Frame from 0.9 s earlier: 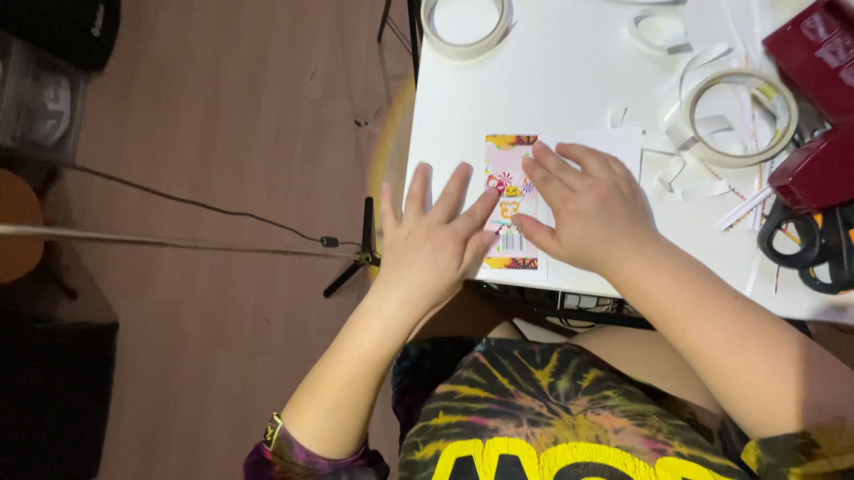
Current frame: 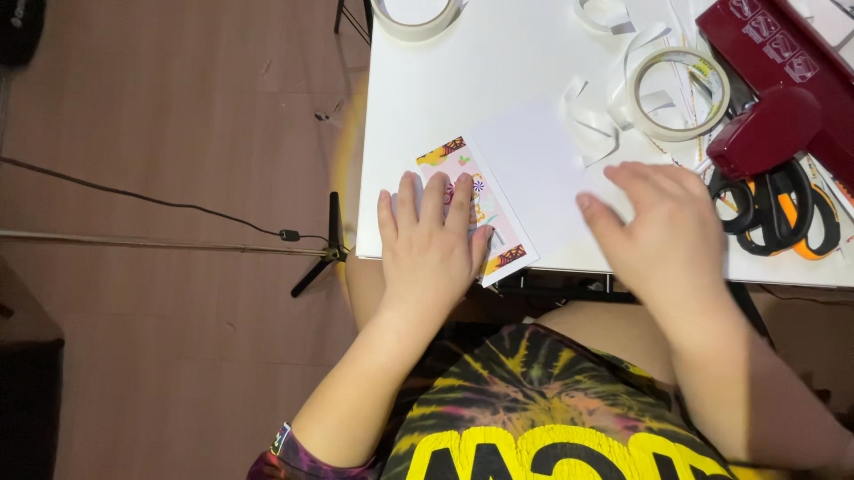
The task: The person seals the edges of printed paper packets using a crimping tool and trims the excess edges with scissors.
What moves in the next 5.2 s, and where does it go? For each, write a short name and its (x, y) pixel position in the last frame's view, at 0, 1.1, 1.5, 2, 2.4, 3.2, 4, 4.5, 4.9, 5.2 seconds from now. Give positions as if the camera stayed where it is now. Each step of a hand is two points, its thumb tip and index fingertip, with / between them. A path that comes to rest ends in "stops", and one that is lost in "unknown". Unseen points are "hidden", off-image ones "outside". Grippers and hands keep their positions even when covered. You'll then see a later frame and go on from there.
pink Trick or Treat printed paper packet: (510, 197) (503, 225) (506, 159) (521, 159) (538, 201) (525, 182) (482, 197) stops
left hand: (484, 227)/(463, 179) (454, 242)/(459, 246) (430, 221)/(438, 185) (507, 256)/(529, 267) (361, 207)/(356, 155) (551, 268)/(572, 249) (486, 207)/(479, 163) (478, 211)/(492, 159) (470, 210)/(497, 177) (478, 208)/(501, 175)
right hand: (587, 198)/(608, 170) (602, 213)/(631, 176) (635, 251)/(676, 177) (533, 262)/(601, 159) (595, 288)/(627, 155) (626, 166)/(573, 158) (497, 266)/(493, 224) (508, 258)/(510, 222) (508, 262)/(508, 233) (512, 260)/(516, 232)

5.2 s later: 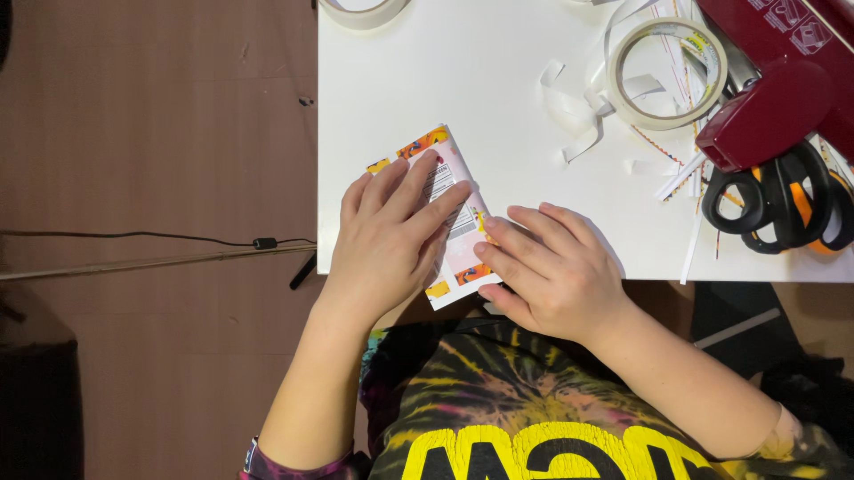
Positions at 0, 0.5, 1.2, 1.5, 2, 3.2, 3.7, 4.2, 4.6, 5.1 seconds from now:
pink Trick or Treat printed paper packet: (443, 217) (439, 219) (438, 221) (441, 218) (441, 220) (437, 221) (425, 224) (486, 213) stops
left hand: (442, 223)/(464, 186) (451, 222)/(468, 188) (446, 230)/(450, 188) (449, 229)/(451, 188) (447, 232)/(449, 190) (422, 213)/(420, 174) (367, 203)/(355, 159) (403, 239)/(399, 180) (458, 262)/(443, 216) (357, 220)/(314, 165)
right hand: (479, 280)/(482, 249) (477, 279)/(482, 247) (520, 197)/(507, 185) (482, 225)/(474, 203) (481, 189)/(452, 154) (532, 299)/(518, 289) (501, 287)/(491, 276) (575, 247)/(601, 193) (561, 257)/(596, 228) (574, 231)/(567, 244)

